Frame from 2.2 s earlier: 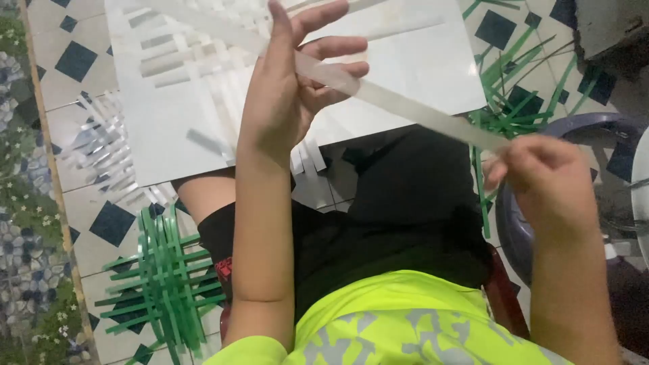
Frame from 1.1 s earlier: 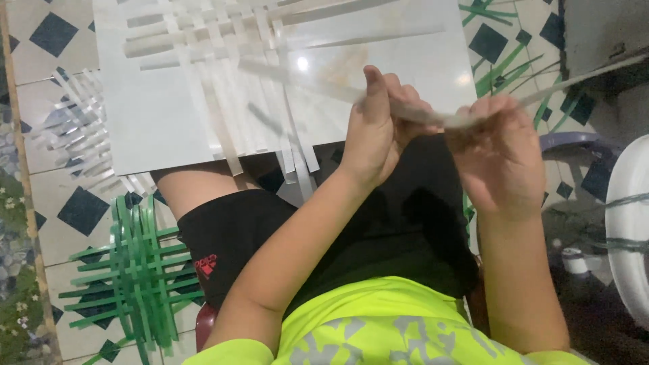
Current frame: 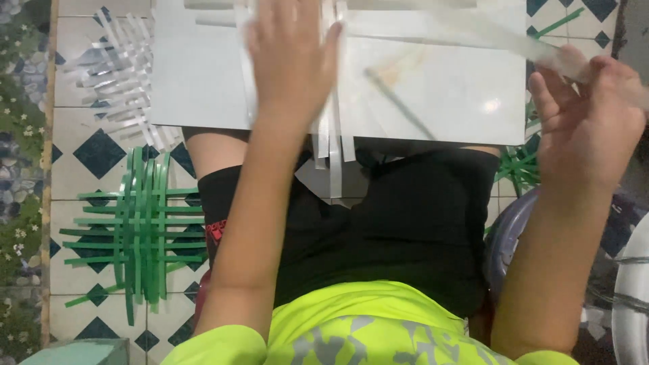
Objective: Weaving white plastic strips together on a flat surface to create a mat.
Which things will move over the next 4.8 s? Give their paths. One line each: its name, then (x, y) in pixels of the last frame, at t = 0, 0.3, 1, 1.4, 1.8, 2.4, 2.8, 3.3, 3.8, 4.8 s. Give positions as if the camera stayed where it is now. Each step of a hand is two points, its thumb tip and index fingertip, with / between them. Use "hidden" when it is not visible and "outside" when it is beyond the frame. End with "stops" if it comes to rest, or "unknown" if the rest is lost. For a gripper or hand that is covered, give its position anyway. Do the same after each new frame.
long white plastic strip: (553, 58) (560, 42) (507, 12) (487, 47) (472, 20) (458, 18) (449, 17) (447, 16) (445, 18) (431, 10)
left hand: (336, 25)/outside (347, 70)/(321, 20) (346, 68)/(317, 18) (347, 70)/(317, 20) (346, 70)/(314, 20) (338, 66)/(274, 15) (335, 63)/(274, 9) (330, 56)/(272, 5) (330, 54)/(271, 9) (327, 51)/(272, 4)
right hand: (608, 72)/(594, 63) (607, 21)/(585, 5) outside (453, 37)/(442, 35) (414, 19)/(410, 17) (407, 17)/(404, 12) (403, 12)/(396, 20) (401, 15)/(392, 21) (400, 16)/(392, 19) (394, 3)/(385, 15)

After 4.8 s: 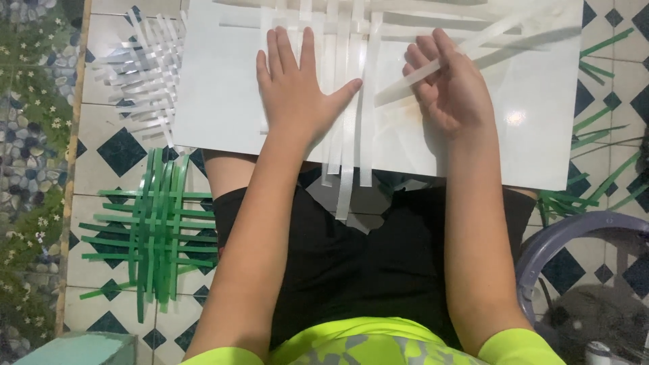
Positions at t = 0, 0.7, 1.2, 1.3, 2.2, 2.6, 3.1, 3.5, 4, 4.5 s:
long white plastic strip: (477, 43) (507, 12) (371, 27) outside (553, 55) (516, 65) hidden hidden hidden hidden
left hand: (359, 80)/(306, 27) (361, 95)/(310, 54) (362, 88)/(346, 46) (368, 93)/(364, 52) (383, 118)/(392, 85) (383, 117)/(391, 84) (382, 119)/(391, 86) (391, 114)/(396, 82) (391, 118)/(395, 87) (396, 109)/(399, 80)
right hand: (438, 35)/(424, 41) (481, 36)/(468, 26) (426, 79)/(407, 43) (469, 60)/(469, 19) (477, 38)/(464, 53) (450, 67)/(430, 63) (437, 210)/(398, 175) (599, 168)/(602, 166) (518, 187)/(536, 182) (474, 208)/(474, 200)

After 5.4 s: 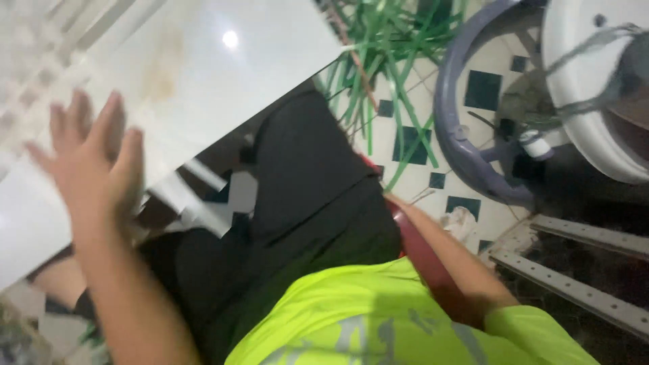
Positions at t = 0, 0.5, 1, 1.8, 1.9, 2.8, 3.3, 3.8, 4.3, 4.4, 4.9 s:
long white plastic strip: hidden (356, 149) (429, 160) outside outside outside outside (92, 10) (114, 5) outside outside
left hand: (135, 132)/(120, 98) (131, 132)/(118, 100) (136, 133)/(120, 101) (126, 134)/(113, 100) (121, 137)/(103, 97) (118, 144)/(114, 109) (115, 145)/(113, 112) (108, 148)/(110, 111) (135, 166)/(103, 120) (140, 159)/(98, 123) (82, 144)/(67, 133)
right hand: (375, 188)/(371, 191) (381, 184)/(375, 182) (420, 195)/(422, 192) (438, 15)/(454, 2) outside (110, 46)/(110, 33) (95, 42)/(97, 28) (84, 61)/(78, 45) (90, 80)/(98, 67) (99, 69)/(106, 60) (103, 79)/(109, 60)

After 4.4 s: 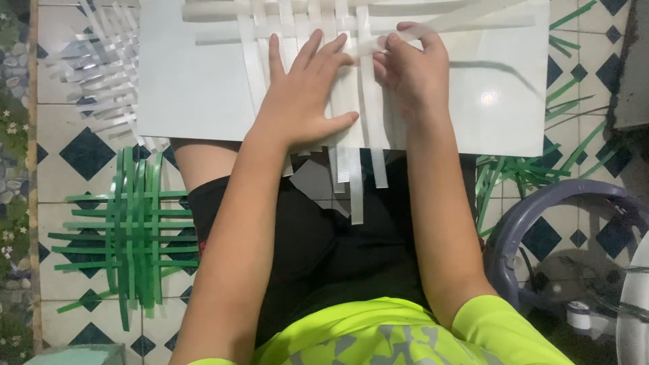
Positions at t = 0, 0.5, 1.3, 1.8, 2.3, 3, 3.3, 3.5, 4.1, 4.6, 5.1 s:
long white plastic strip: (477, 12) (493, 16) (495, 36) (492, 36) (486, 31) (464, 14) (479, 23) (464, 21) (467, 27) (469, 9) (472, 10)
left hand: (356, 115)/(350, 67) (340, 75)/(330, 58) (329, 83)/(332, 51) (330, 68)/(330, 65) (334, 68)/(324, 54) (335, 76)/(333, 64) (323, 57)/(326, 50) (314, 55)/(323, 49) (307, 52)/(317, 46) (304, 65)/(311, 54) (308, 65)/(298, 30)
right hand: (392, 35)/(397, 31) (381, 41)/(395, 32) (380, 53)/(399, 39) (389, 54)/(373, 47) (381, 51)/(400, 39) (376, 44)/(386, 33) (370, 41)/(374, 33) (404, 26)/(379, 43) (380, 49)/(358, 43) (381, 33)/(376, 17) (379, 42)/(368, 19)

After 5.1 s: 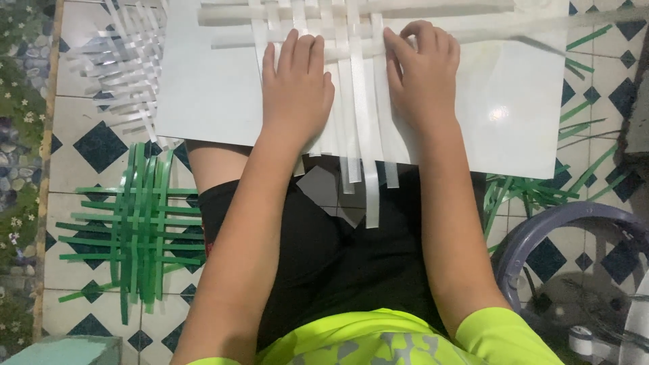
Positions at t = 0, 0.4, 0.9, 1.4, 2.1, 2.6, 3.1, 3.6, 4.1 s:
long white plastic strip: (492, 31) (482, 33) (476, 46) (479, 50) (479, 61) (476, 66) (474, 60) (465, 64) (465, 63)
left hand: (325, 75)/(318, 40) (325, 73)/(318, 36) (324, 69)/(282, 42) (319, 69)/(277, 34) (319, 66)/(277, 29) (330, 75)/(327, 56) (331, 85)/(326, 67) (330, 79)/(324, 62) (332, 59)/(325, 59)
right hand: (397, 56)/(387, 34) (398, 61)/(388, 30) (397, 57)/(388, 33) (394, 52)/(386, 27) (397, 53)/(385, 41) (391, 54)/(382, 45) (377, 43)/(365, 30) (337, 51)/(326, 32) (340, 53)/(328, 30)

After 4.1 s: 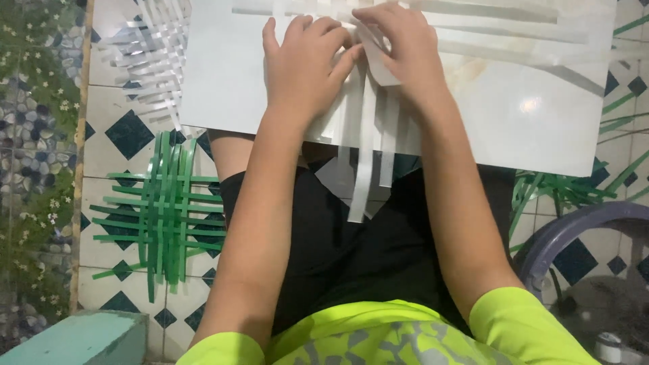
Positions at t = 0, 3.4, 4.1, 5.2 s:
long white plastic strip: (497, 53) (500, 63) (506, 88) (498, 58)
left hand: (354, 49)/(347, 49) (331, 5)/(331, 17) (332, 46)/(330, 49) (326, 42)/(319, 36)
right hand: (363, 43)/(351, 18) (372, 59)/(356, 53) (369, 85)/(364, 66) (401, 84)/(409, 70)

